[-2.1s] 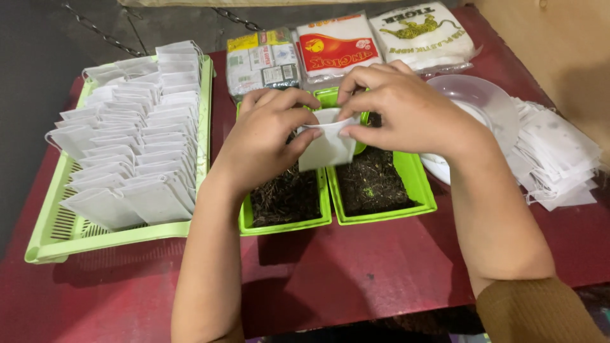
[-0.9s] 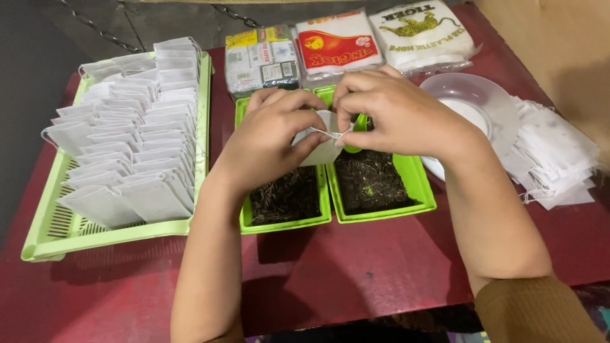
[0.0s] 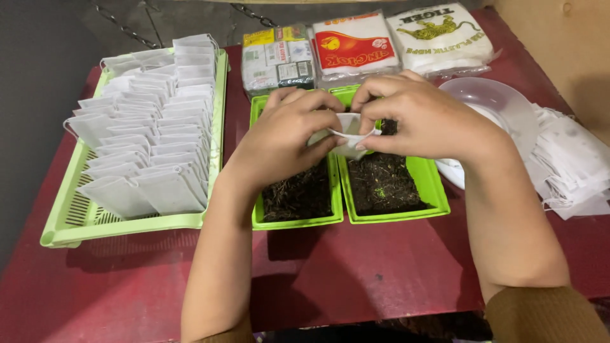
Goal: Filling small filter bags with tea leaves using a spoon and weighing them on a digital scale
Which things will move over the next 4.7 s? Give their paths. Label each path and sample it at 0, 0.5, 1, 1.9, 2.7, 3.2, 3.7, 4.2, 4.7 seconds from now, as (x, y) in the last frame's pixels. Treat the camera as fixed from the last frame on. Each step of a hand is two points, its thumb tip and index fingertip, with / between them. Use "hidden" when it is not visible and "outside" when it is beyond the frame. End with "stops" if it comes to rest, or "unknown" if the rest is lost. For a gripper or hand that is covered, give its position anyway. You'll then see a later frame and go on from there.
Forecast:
white filter bag: (345, 137) (346, 149) (340, 137) (347, 136) (355, 146) (356, 142) (342, 126) (339, 125) (327, 134)
left hand: (337, 144)/(339, 133) (340, 141)/(333, 139) (348, 149)/(360, 121) (333, 140)/(339, 133) (344, 148)/(354, 146) (344, 140)/(335, 135) (333, 120)/(328, 115) (330, 124)/(317, 116) (317, 133)/(303, 127)
right hand: (362, 146)/(367, 141) (362, 154)/(360, 138) (368, 139)/(364, 134) (371, 136)/(370, 128) (381, 146)/(374, 142) (372, 148)/(378, 140) (397, 97)/(379, 87) (405, 123)/(406, 118) (367, 122)/(366, 110)

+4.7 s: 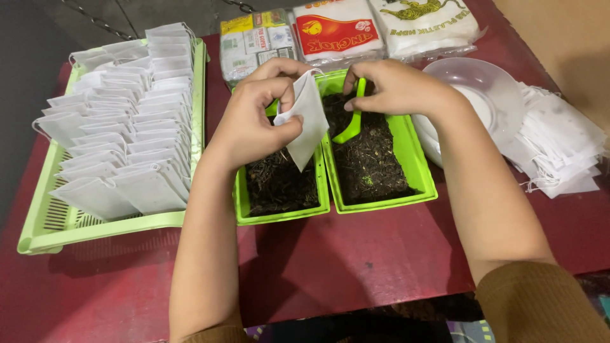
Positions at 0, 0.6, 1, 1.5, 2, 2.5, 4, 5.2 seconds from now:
white filter bag: (305, 122) (297, 121) (297, 112) (304, 105) (317, 114) stops
green plastic spoon: (356, 116) (359, 72) (347, 85) (351, 106) (356, 129) (351, 147) (383, 70) (367, 80)
left hand: (294, 121)/(278, 115) (290, 116)/(277, 112) (296, 111)/(288, 107) (313, 107)/(314, 67) (343, 124)/(305, 64) (344, 126)/(306, 72) (342, 133)/(312, 75) (335, 126)/(306, 75)
right hand: (350, 108)/(348, 96) (373, 63)/(364, 61) (357, 85)/(353, 76) (362, 98)/(351, 96) (366, 118)/(354, 123) (362, 142)/(352, 141) (410, 38)/(417, 39) (380, 97)/(361, 85)

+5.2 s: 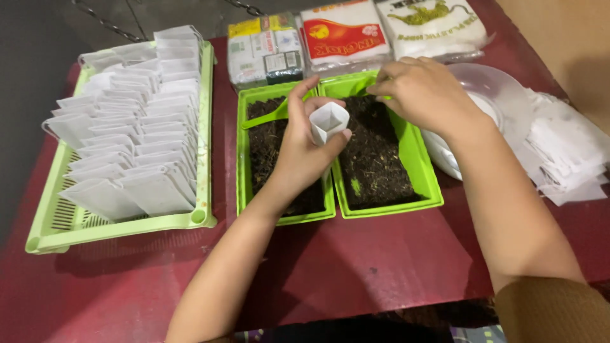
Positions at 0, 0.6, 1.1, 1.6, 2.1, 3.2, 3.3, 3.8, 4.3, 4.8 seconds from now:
green plastic spoon: (380, 88) (381, 102) (395, 123) (392, 115) (382, 111) (384, 124) (380, 129) (374, 81) (361, 106) (367, 137)
left hand: (347, 133)/(319, 81) (348, 118)/(325, 69) (348, 118)/(324, 66) (347, 117)/(323, 65) (342, 114)/(318, 63) (346, 117)/(320, 64) (345, 116)/(319, 64) (342, 114)/(316, 59) stops
right hand: (390, 103)/(372, 91) (398, 109)/(378, 107) (402, 117)/(393, 121) (400, 111)/(390, 111) (392, 101)/(382, 101) (394, 114)/(381, 115) (386, 120)/(376, 121) (382, 79)/(375, 73) (367, 98)/(368, 94) (380, 122)/(363, 129)

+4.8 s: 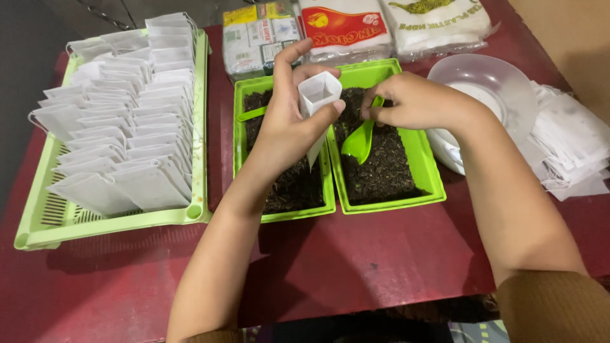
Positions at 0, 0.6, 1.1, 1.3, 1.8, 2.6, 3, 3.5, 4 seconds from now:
white filter bag: (319, 105) (318, 102) (323, 107) (324, 110) (322, 109) (307, 115) stops
green plastic spoon: (366, 129) (391, 109) (399, 59) (392, 56) (360, 52) (377, 121) (382, 99) (383, 96) (395, 105)
left hand: (339, 104)/(311, 46) (338, 103)/(311, 45) (336, 119)/(316, 52) (340, 122)/(319, 56) (338, 117)/(312, 50) (315, 105)/(293, 42) stops
right hand: (379, 113)/(362, 120) (397, 87)/(392, 90) (433, 25)/(423, 31) (423, 20)/(416, 30) (392, 62)/(386, 56) (380, 105)/(375, 108) (390, 79)/(390, 84) (396, 78)/(390, 83) (408, 94)/(399, 94)

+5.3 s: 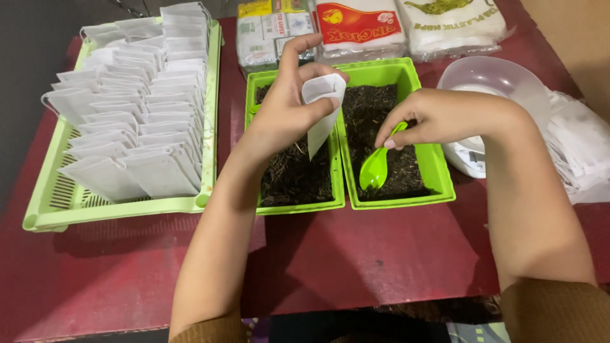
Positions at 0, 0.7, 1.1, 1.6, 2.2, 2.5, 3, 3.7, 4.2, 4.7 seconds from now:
white filter bag: (324, 110) (327, 114) (335, 113) (332, 119) (316, 128) (316, 135) (346, 147) (337, 135) stops
green plastic spoon: (381, 155) (402, 115) (406, 72) (375, 74) (382, 144) (375, 153) (378, 158) (377, 160) (390, 139) (402, 90)
left hand: (335, 103)/(323, 40) (335, 121)/(332, 54) (341, 140)/(339, 51) (336, 128)/(330, 46) (322, 140)/(327, 113) (337, 107)/(332, 112) (329, 196)/(362, 96) (342, 174)/(345, 117) stops
right hand: (391, 146)/(376, 148) (415, 89)/(408, 96) (436, 37)/(429, 49) (400, 85)/(392, 74) (387, 130)/(380, 134) (377, 142)/(372, 143) (381, 149)/(374, 149) (389, 152)/(373, 153) (397, 115)/(390, 124) (429, 54)/(419, 60)

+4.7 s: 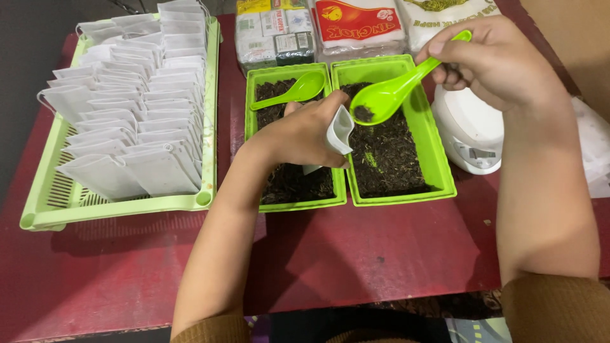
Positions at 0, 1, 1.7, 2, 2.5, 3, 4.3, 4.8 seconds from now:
white filter bag: (336, 134) (325, 117) (359, 77) (362, 90) (353, 91) (351, 87) (359, 83) (351, 80)
green plastic spoon: (404, 86) (383, 87) (406, 66) stops
left hand: (343, 170)/(347, 114) (351, 137)/(331, 93) (354, 122)/(344, 56) (359, 125)/(353, 110) (356, 125)/(354, 120) (355, 122)/(355, 114) (356, 119)/(352, 115) (358, 116)/(356, 108)
right hand: (431, 50)/(420, 55) (404, 62)/(398, 64) (361, 108)/(358, 105) (358, 127)/(353, 106) (358, 127)/(352, 127) (357, 123)/(348, 112) (356, 120)/(350, 101) (359, 122)/(357, 99)

